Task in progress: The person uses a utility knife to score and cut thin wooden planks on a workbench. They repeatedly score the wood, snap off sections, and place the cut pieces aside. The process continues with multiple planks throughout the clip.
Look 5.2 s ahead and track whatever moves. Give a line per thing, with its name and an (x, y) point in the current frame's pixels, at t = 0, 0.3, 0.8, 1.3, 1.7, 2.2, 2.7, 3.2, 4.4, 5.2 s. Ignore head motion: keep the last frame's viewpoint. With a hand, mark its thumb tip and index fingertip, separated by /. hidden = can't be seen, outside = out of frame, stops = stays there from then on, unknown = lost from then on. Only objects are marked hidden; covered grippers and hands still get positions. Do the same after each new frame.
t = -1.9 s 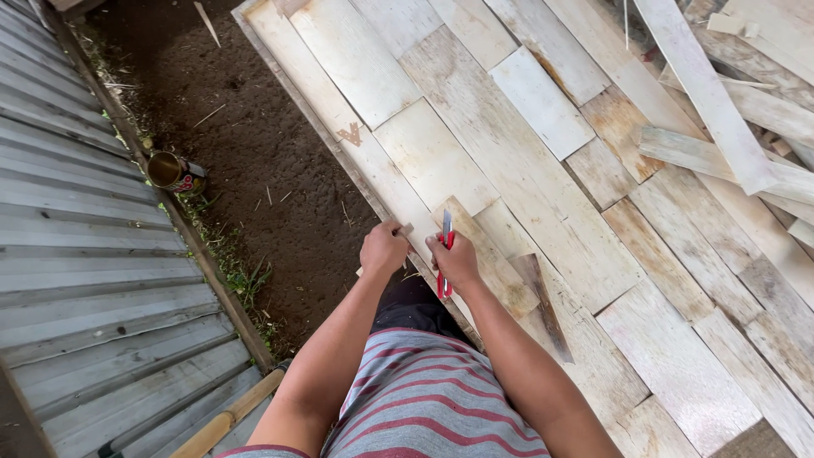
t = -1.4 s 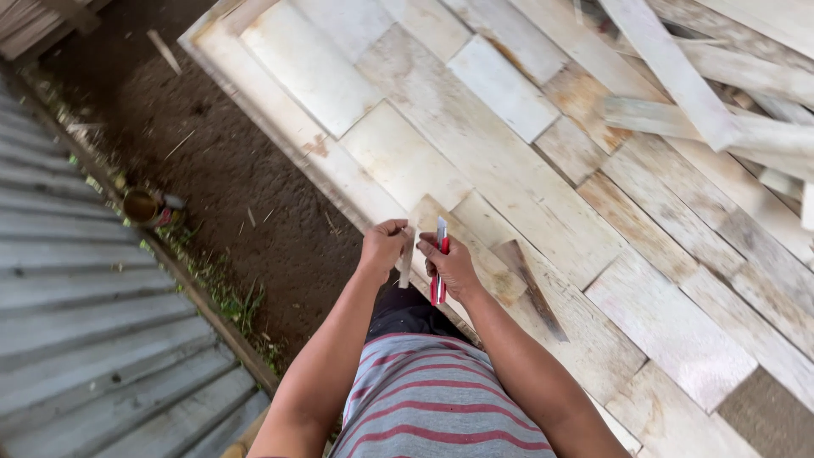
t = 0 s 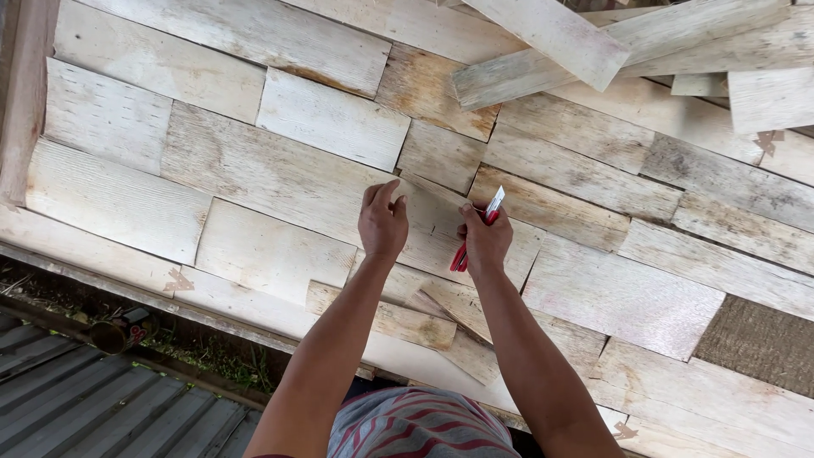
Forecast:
red utility knife: (477, 230) (475, 228) (476, 226) (475, 228) (473, 229) (472, 228) (419, 285) (366, 363) (299, 340) (295, 342)
thin narrow wood strip: (432, 198) (434, 191) (434, 189) (432, 189) (432, 188) (430, 189) (369, 255) (308, 363) (286, 350) (286, 350)
left hand: (402, 200)/(397, 183) (414, 205)/(410, 180) (417, 207)/(410, 179) (416, 208)/(408, 180) (415, 209)/(407, 180) (415, 210)/(407, 181) (327, 246)/(328, 236) (269, 353)/(266, 343) (285, 351)/(280, 353) (287, 351)/(282, 351)
right hand: (464, 207)/(472, 206) (462, 204)/(470, 203) (463, 205)/(470, 200) (465, 209)/(468, 205) (461, 206)/(464, 205) (457, 204)/(462, 208) (401, 266)/(406, 267) (338, 349)/(342, 340) (304, 346)/(305, 338) (301, 348)/(304, 342)

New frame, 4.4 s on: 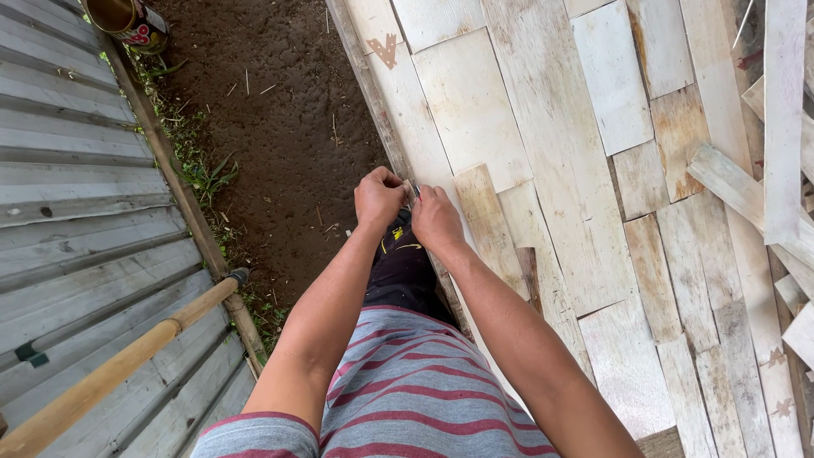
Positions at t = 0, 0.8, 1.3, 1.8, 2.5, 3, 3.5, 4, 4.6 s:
red utility knife: (416, 193) (414, 192) (413, 193) (411, 193) (411, 197) (414, 203) (415, 211) (417, 214) (412, 199)
right hand: (416, 202)/(420, 197) (414, 200)/(419, 199) (415, 199)/(418, 198) (417, 202)/(418, 198) (421, 210)/(421, 206) (422, 216)/(423, 212) (423, 223)/(426, 221) (424, 226)/(426, 226) (420, 212)/(422, 210)

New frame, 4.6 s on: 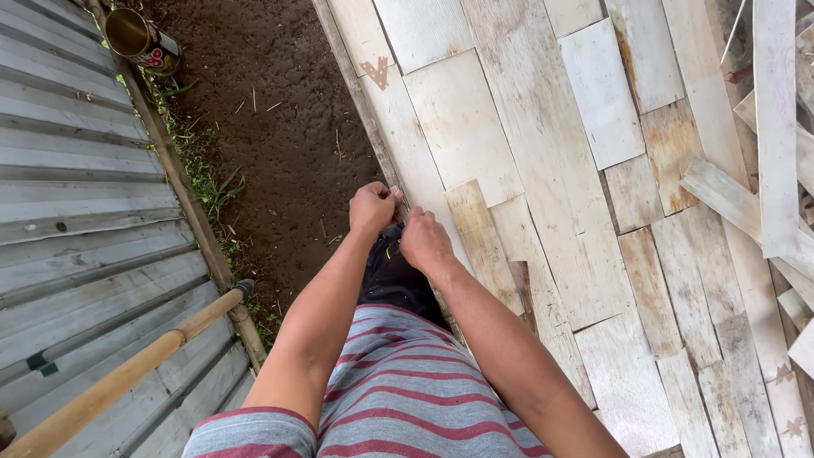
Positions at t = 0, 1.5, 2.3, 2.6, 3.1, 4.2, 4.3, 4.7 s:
red utility knife: (406, 212) hidden hidden hidden hidden (424, 251) (417, 232) (407, 215)
thin narrow wood strip: (401, 205) (408, 217) (410, 225) (412, 227) (416, 234) (412, 229) (408, 220) (400, 208)
right hand: (414, 226)/(416, 223) (424, 247)/(427, 243) (426, 258)/(429, 256) (429, 265)/(431, 264) (432, 272)/(435, 273) (427, 261)/(432, 267) (419, 241)/(425, 244) (412, 224)/(417, 227)

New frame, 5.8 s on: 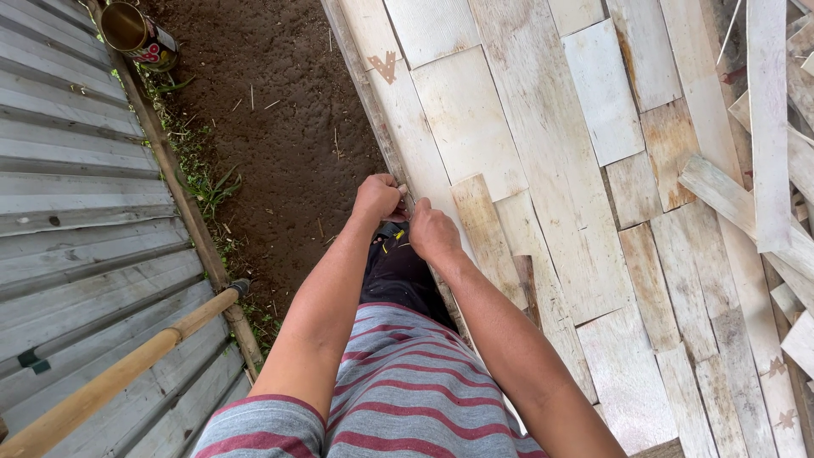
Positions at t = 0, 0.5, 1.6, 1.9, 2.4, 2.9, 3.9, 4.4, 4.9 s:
red utility knife: (412, 204) (413, 205) (436, 260) (443, 265) (435, 255) (535, 261) (619, 240) stops
thin narrow wood strip: (407, 200) (410, 196) (425, 226) (426, 230) (417, 220) (558, 209) (664, 179) (678, 177) (666, 181)
left hand: (407, 189)/(405, 197) (408, 184)/(403, 198) (408, 183)/(405, 196) (405, 187)/(401, 197) (387, 172)/(390, 184) (516, 162)/(513, 170) (600, 165)/(587, 171) (610, 171)/(627, 162) (590, 195)/(612, 177)
right hand: (417, 218)/(422, 217) (418, 218)/(419, 216) (442, 276)/(445, 276) (439, 274)/(450, 277) (429, 262)/(435, 256) (539, 235)/(537, 238) (631, 220)/(625, 224) (632, 221)/(627, 223) (626, 222)/(624, 221)

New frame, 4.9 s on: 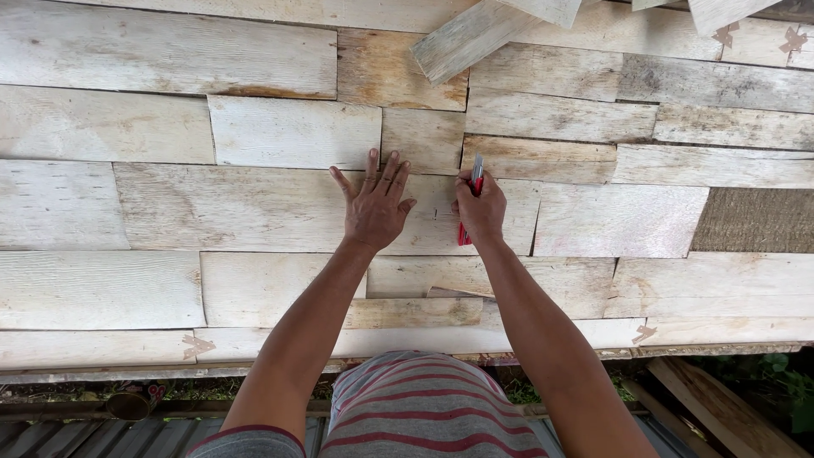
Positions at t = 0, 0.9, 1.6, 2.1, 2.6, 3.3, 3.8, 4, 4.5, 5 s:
red utility knife: (471, 200) (469, 201) (466, 202) (468, 200) (481, 201) (557, 189) (576, 219) (581, 217) (589, 210) (583, 205)
left hand: (414, 197)/(408, 163) (415, 200)/(407, 163) (422, 209)/(409, 166) (420, 208)/(408, 165) (424, 201)/(411, 162) (476, 193)/(484, 159) stops
right hand: (459, 183)/(459, 179) (458, 185)/(457, 180) (455, 187)/(455, 182) (453, 174)/(460, 183) (462, 177)/(471, 184) (543, 178)/(562, 162) (579, 192)/(598, 190) (585, 189)/(599, 188) (592, 184)/(608, 181) (584, 180)/(595, 190)

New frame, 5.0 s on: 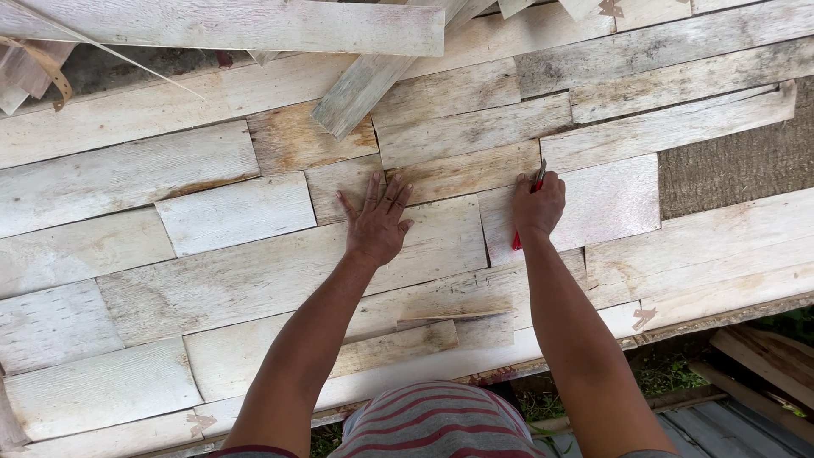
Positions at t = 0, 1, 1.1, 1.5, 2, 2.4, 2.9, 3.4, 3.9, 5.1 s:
red utility knife: (530, 201) (603, 188) (622, 174) (652, 105) (677, 113) (680, 111) (706, 118) (702, 117) (700, 117) (689, 100)
left hand: (410, 219)/(409, 186) (496, 208)/(492, 169) (523, 196)/(521, 158) (581, 133)/(580, 98) (580, 123)/(584, 90) stops
right hand: (523, 177)/(538, 184) (588, 186)/(603, 166) (607, 172)/(623, 148) (642, 104)/(650, 75) (642, 97)/(652, 70) (642, 95)/(656, 67) (661, 102)/(678, 67) (659, 104)/(675, 72) (657, 104)/(671, 76) (652, 108)/(675, 75)

